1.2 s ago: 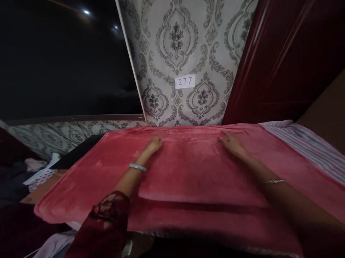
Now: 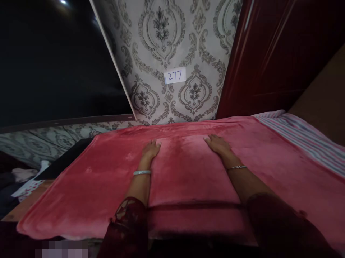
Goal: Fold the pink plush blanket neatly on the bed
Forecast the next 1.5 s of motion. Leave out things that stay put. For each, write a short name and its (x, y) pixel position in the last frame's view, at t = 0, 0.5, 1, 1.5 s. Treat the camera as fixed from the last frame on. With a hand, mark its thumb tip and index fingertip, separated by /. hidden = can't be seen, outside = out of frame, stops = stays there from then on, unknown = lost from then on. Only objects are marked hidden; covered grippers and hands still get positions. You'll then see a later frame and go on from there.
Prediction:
folded pink plush blanket: (191, 172) (189, 169) (197, 169) (199, 170)
left hand: (160, 143)/(156, 140) (181, 163)/(177, 150) (183, 167)/(179, 153) (175, 172)/(175, 157)
right hand: (206, 138)/(208, 136) (185, 157)/(183, 147) (224, 160)/(224, 149) (185, 186)/(180, 169)

